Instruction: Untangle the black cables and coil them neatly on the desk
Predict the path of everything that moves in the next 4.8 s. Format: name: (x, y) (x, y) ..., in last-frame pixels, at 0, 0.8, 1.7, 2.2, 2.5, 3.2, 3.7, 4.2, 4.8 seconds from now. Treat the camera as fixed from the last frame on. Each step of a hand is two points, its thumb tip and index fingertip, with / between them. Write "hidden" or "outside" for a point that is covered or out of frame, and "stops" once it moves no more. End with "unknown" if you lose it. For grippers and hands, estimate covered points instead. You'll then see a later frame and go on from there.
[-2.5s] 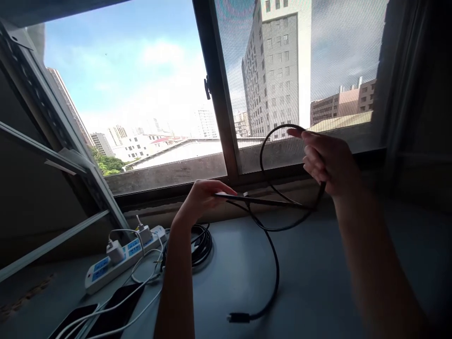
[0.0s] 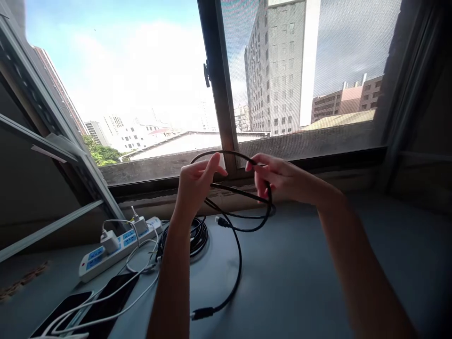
black HDMI cable: (239, 196) (263, 207) (237, 217) (261, 200) (271, 186) (291, 187) (286, 195) (259, 204) (261, 206)
left hand: (221, 157)/(223, 176) (182, 154)/(182, 179) (228, 170)/(208, 147) (251, 207)/(232, 195) (270, 233)/(263, 226) (312, 301)/(301, 290) (280, 216)/(263, 221) (230, 175)/(223, 172) (239, 174)/(240, 171)

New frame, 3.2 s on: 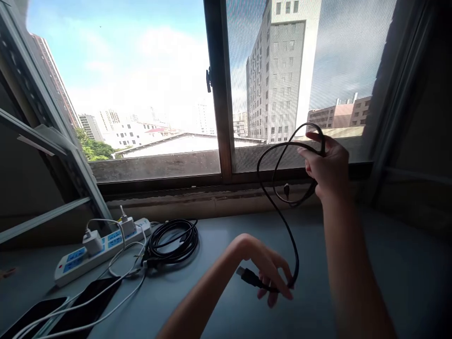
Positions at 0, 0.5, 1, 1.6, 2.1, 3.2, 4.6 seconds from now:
black HDMI cable: (284, 196) (279, 203) (252, 210) (254, 213) (241, 182) (233, 186) (237, 225)
left hand: (299, 312)/(290, 300) (272, 224)/(255, 228) (226, 180)/(219, 177) (235, 180)/(236, 177) (206, 163)/(203, 185) (213, 172)/(198, 186) (255, 192)/(253, 181)
right hand: (297, 149)/(304, 138) (267, 166)/(270, 156) (245, 187)/(238, 168) (247, 176)/(239, 162) (247, 165)/(260, 178) (243, 159)/(243, 154) (244, 172)/(237, 166)

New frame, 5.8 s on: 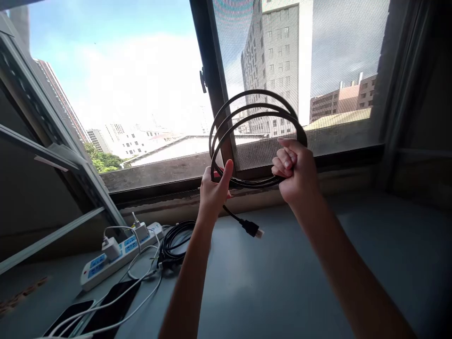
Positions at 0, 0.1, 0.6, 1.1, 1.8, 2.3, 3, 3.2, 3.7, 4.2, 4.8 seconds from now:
black HDMI cable: (256, 146) (260, 148) (242, 153) (237, 168) (237, 175) (241, 179) (241, 189) (240, 195) (245, 183) (243, 187) (249, 201)
left hand: (230, 163)/(227, 178) (231, 164)/(232, 184) (245, 175)/(256, 179) (213, 174)/(218, 172) (220, 166)/(209, 185) (210, 160)/(209, 184) (216, 161)/(218, 179) (217, 161)/(213, 186) (205, 161)/(213, 178) (190, 158)/(197, 174) (225, 167)/(231, 162)
right hand: (276, 143)/(298, 162) (280, 141)/(300, 159) (255, 150)/(271, 173) (243, 159)/(266, 120) (247, 155)/(253, 139) (239, 163)/(243, 141) (242, 160)/(237, 151) (237, 164)/(231, 155) (255, 152)/(247, 145) (260, 152)/(249, 146) (247, 166)/(236, 165)

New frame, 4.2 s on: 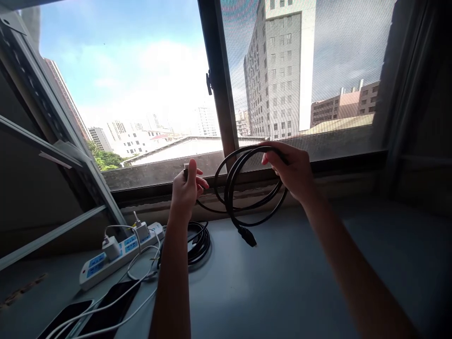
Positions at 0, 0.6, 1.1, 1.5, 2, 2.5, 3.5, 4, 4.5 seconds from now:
black HDMI cable: (249, 188) (254, 202) (258, 202) (259, 193) (260, 195) (250, 207) (241, 197) (227, 201) (233, 173)
left hand: (196, 158)/(202, 175) (231, 169)/(236, 164) (247, 188)/(230, 158) (249, 177)/(235, 159) (242, 173)/(234, 193) (235, 167)/(218, 194) (236, 183)/(223, 193) (226, 176)/(205, 194) (200, 160)/(204, 189)
right hand: (267, 154)/(256, 148) (252, 167)/(242, 166) (246, 180)/(238, 165) (251, 166)/(248, 164) (259, 164)/(265, 171) (243, 178)/(234, 170) (242, 177)/(245, 172) (236, 179)/(237, 175) (252, 162)/(255, 172)

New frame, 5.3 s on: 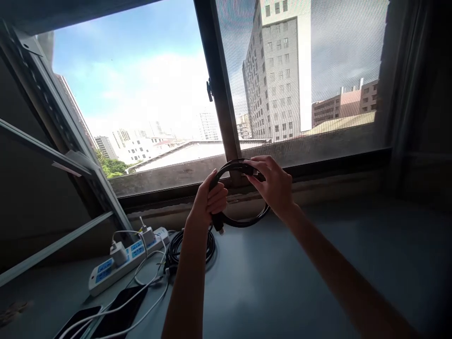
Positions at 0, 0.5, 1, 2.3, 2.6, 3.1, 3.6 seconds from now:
black HDMI cable: (239, 194) (237, 197) (238, 205) (235, 217) (237, 211) (242, 212) (247, 227)
left hand: (216, 172)/(206, 197) (222, 174)/(212, 192) (232, 182)/(217, 196) (229, 184)/(211, 200) (224, 179)/(210, 197) (226, 186)/(217, 202) (237, 203)/(232, 215)
right hand: (250, 172)/(246, 162) (245, 175)/(244, 173) (248, 187)/(248, 188) (237, 189)/(240, 200) (235, 179)/(230, 177) (242, 191)/(237, 185) (248, 209)/(242, 203)

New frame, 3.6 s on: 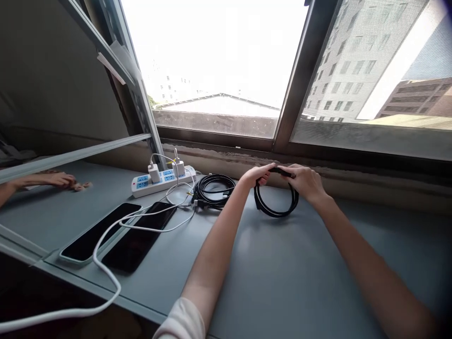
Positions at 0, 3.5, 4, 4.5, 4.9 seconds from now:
black HDMI cable: (276, 192) (297, 193) stops
curly black cable: (215, 189) (218, 186) (231, 155) (327, 90) hidden
left hand: (276, 165)/(267, 175) (236, 177)/(229, 175) (220, 142)/(219, 140) (272, 107)/(263, 89) (326, 112)/(329, 91)

